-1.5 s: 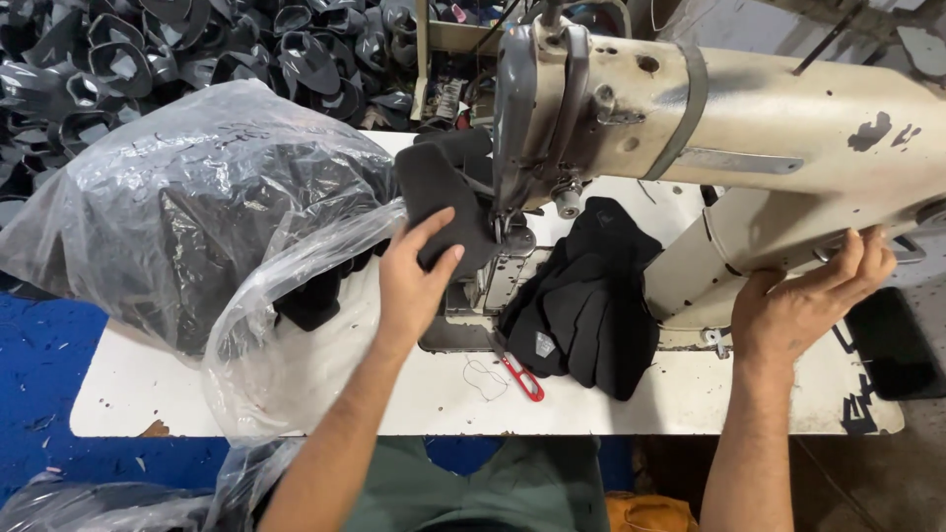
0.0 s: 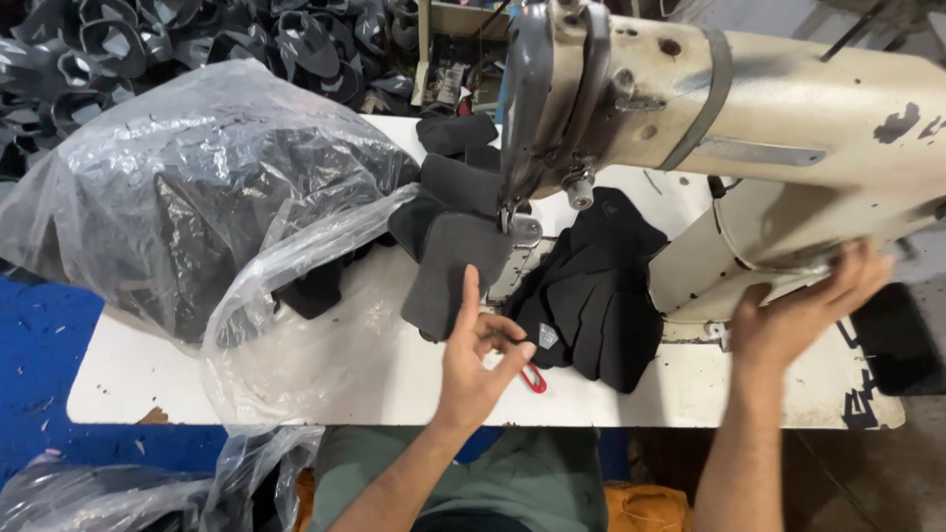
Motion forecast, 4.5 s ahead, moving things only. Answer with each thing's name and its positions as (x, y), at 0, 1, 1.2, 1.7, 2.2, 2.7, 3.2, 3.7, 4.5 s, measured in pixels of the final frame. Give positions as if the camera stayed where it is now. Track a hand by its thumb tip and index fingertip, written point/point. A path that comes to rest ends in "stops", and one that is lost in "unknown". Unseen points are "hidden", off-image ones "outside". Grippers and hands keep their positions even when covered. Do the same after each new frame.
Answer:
grey foam shoe tongue piece: (455, 272) (473, 213) (470, 187) (459, 191) stops
grey foam shoe tongue piece: hidden hidden hidden hidden hidden hidden hidden (434, 338) (456, 345)
grey foam shoe tongue piece: hidden hidden hidden hidden hidden (387, 298) (368, 300) stops
black fabric tongue with logo: hidden hidden hidden hidden (703, 356) (662, 355) (576, 361) (485, 353) hidden
left hand: (525, 346)/(472, 270) (510, 287)/(466, 233) (473, 226)/(442, 174) (431, 364)/(419, 329) (353, 291)/(321, 267) (373, 321)/(375, 304) (334, 298)/(347, 273) (405, 357)/(415, 345) (447, 373)/(446, 353)
right hand: (770, 265)/(850, 240) (784, 264)/(853, 250) (778, 291)/(836, 249) (612, 344)/(631, 283) (739, 365)/(746, 364) (700, 375)/(721, 356) (612, 384)/(611, 365) (502, 376)/(499, 353) (491, 366)/(488, 351)

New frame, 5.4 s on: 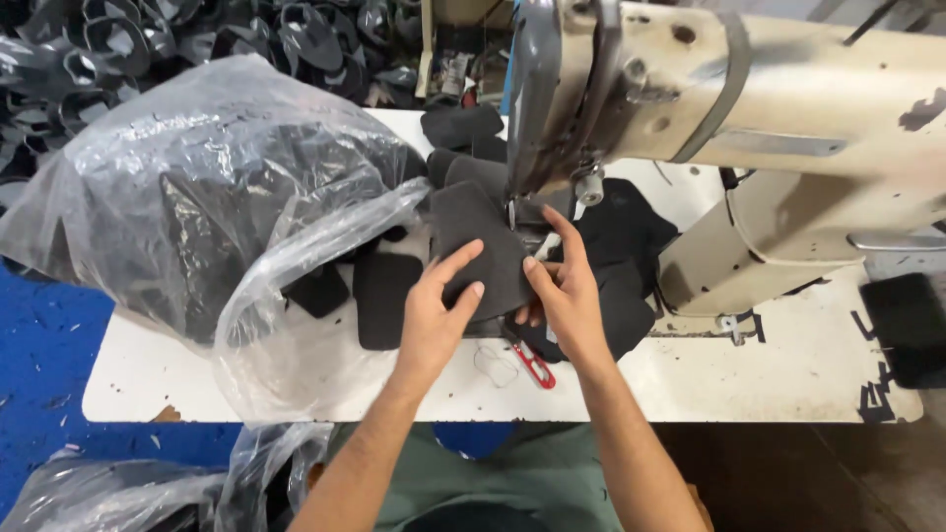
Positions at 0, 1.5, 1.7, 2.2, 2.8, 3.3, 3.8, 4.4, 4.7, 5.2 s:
grey foam shoe tongue piece: (479, 248) (466, 189) (450, 214) (450, 229) (446, 212) (460, 260) (472, 255) (466, 197) stops
left hand: (479, 288)/(478, 246) (465, 230)/(464, 197) (468, 257)/(464, 224) (499, 268)/(480, 232) (487, 246)/(471, 207) (531, 330)/(479, 260) (567, 334)/(499, 260) (484, 240)/(455, 194) (479, 332)/(447, 291) (443, 356)/(446, 332)
right hand: (526, 263)/(541, 216) (805, 269)/(876, 224) (790, 267)/(859, 234) (796, 277)/(877, 225) (797, 275)/(868, 219) (788, 257)/(861, 231) (796, 271)/(875, 222) (784, 283)/(836, 241) (643, 360)/(642, 311) (617, 368)/(616, 323)

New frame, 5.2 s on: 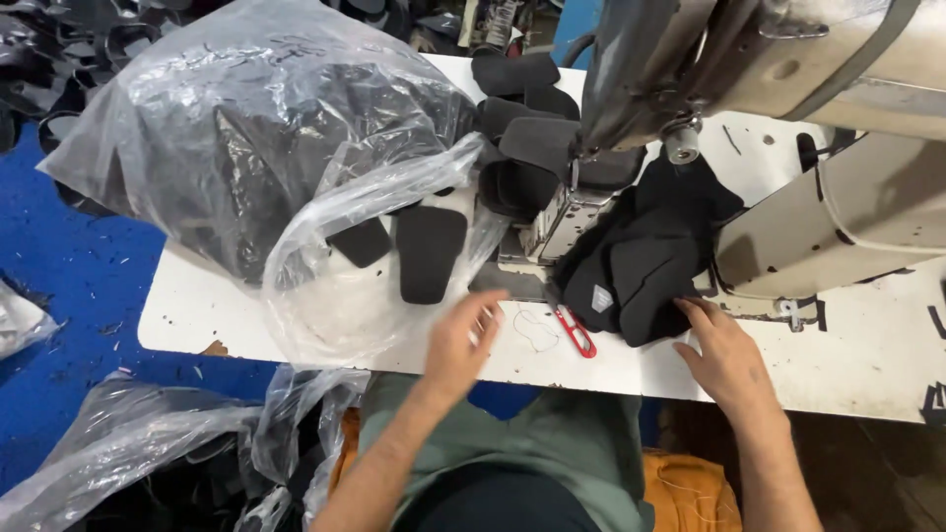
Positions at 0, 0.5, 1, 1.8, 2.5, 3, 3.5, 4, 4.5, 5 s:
grey foam shoe tongue piece: (429, 253) (445, 265) (350, 272) (444, 281) (523, 297) (524, 295) (522, 302) (539, 220) (557, 166) (553, 157)
black fabric tongue with logo: (658, 303) (669, 294) (670, 274) (565, 296) hidden hidden hidden hidden hidden hidden
left hand: (496, 312)/(501, 288) (443, 251)/(442, 225) (339, 299)/(303, 289) (414, 301)/(410, 276) (510, 331)/(509, 310) (511, 331)/(511, 309) (494, 346)/(497, 305) (539, 276)/(542, 230) (542, 219)/(554, 173) (535, 213)/(551, 173)
right hand: (676, 343)/(681, 296) (697, 329)/(698, 316) (699, 315)/(711, 283) (601, 318)/(598, 310) (558, 328)/(549, 308) (549, 325)/(547, 307) (557, 331)/(548, 311) (584, 243)/(603, 186) (599, 202)/(631, 151) (901, 242)/outside

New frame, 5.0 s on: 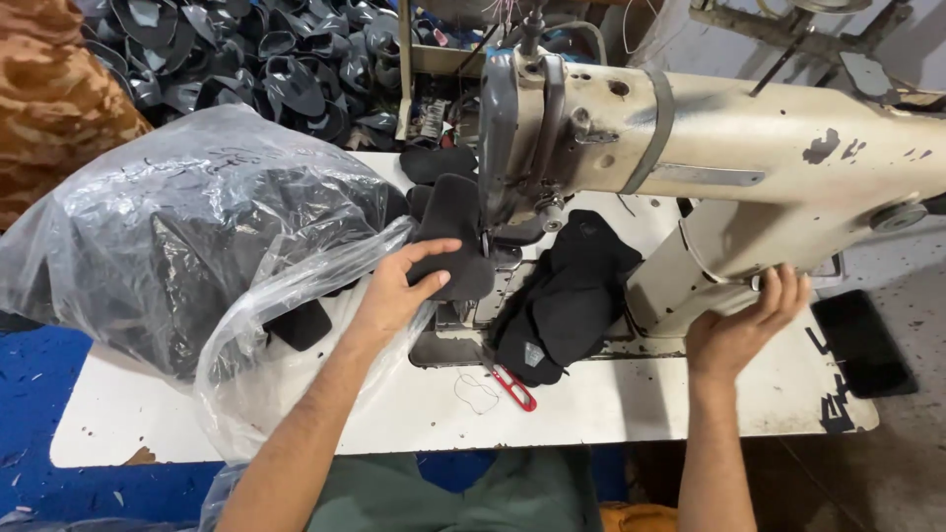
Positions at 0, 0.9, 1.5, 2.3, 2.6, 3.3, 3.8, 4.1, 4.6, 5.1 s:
grey foam shoe tongue piece: (452, 236) (447, 215) (426, 267) (419, 246) (428, 273) (446, 285) (465, 238) (445, 208) (426, 227) (426, 227)
black fabric tongue with logo: hidden hidden hidden hidden hidden hidden hidden hidden (554, 314) (640, 371)
left hand: (447, 283)/(457, 248) (447, 254)/(451, 218) (456, 304)/(451, 265) (468, 276)/(449, 242) (490, 327)/(450, 273) (543, 351)/(476, 284) (510, 324)/(462, 268) (456, 286)/(420, 240) (397, 388)/(398, 365) (341, 290)/(311, 268)
right hand: (732, 278)/(782, 267) (753, 294)/(801, 245) (741, 289)/(805, 249) (753, 294)/(806, 249) (741, 279)/(798, 255) (740, 292)/(802, 247) (746, 293)/(797, 256) (695, 299)/(725, 260) (558, 329)/(561, 311) (669, 392)/(684, 374)

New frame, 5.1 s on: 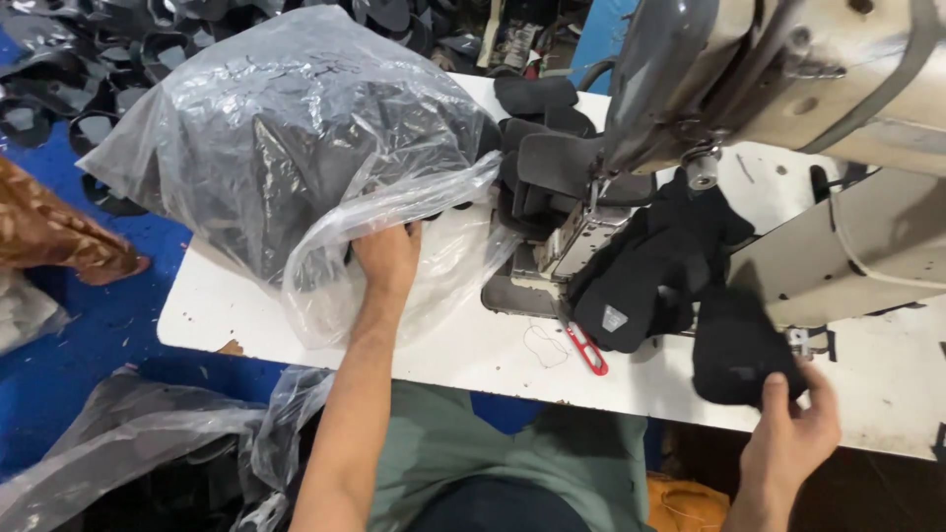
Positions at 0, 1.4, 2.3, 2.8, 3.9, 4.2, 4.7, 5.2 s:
grey foam shoe tongue piece: hidden (509, 298) (519, 307) (525, 315) (549, 198) (549, 181) (549, 173) (536, 159)
black fabric tongue with logo: (742, 347) (551, 314) hidden hidden hidden hidden hidden hidden
left hand: (421, 222)/(393, 195) (496, 320)/(472, 280) (511, 330)/(515, 314) (515, 345)/(517, 316) (553, 244)/(561, 206) (548, 225)/(557, 198) (548, 213)/(557, 183) (551, 205)/(545, 168)
right hand: (775, 375)/(797, 359) (550, 341)/(550, 323) (549, 334)/(540, 317) (560, 336)/(547, 323) (715, 233)/(724, 199) (899, 266)/outside (914, 275)/outside (923, 280)/outside

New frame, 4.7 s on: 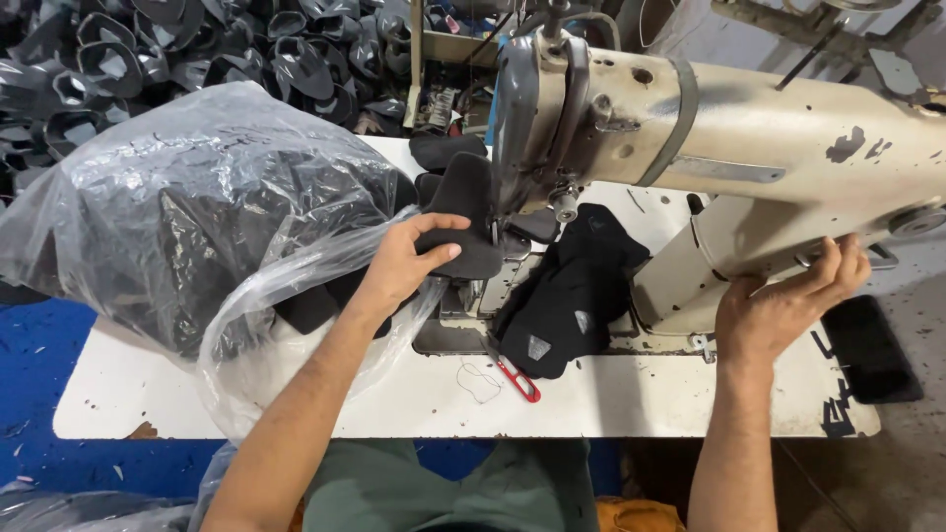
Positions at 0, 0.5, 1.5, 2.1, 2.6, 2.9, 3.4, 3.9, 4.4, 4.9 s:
grey foam shoe tongue piece: (463, 217) (450, 205) (432, 232) (429, 228) (451, 277) (457, 274) (463, 254) (449, 215) stops
black fabric tongue with logo: (542, 334) (542, 334) (542, 334) (542, 334) (542, 334) (542, 334) (542, 334) (542, 334) (586, 343) (503, 359)
left hand: (458, 253)/(465, 225) (459, 245)/(451, 213) (477, 266)/(464, 234) (474, 274)/(450, 226) (517, 350)/(476, 284) (527, 348)/(485, 283) (524, 336)/(484, 278) (470, 313)/(441, 263) (362, 299)/(370, 279) (364, 296)/(333, 280)
right hand: (769, 283)/(827, 246) (774, 286)/(822, 245) (758, 285)/(825, 243) (759, 284)/(813, 242) (757, 283)/(821, 250) (763, 289)/(819, 253) (734, 290)/(787, 267) (552, 348)/(584, 312) (579, 364)/(593, 352) (515, 373)/(519, 361)

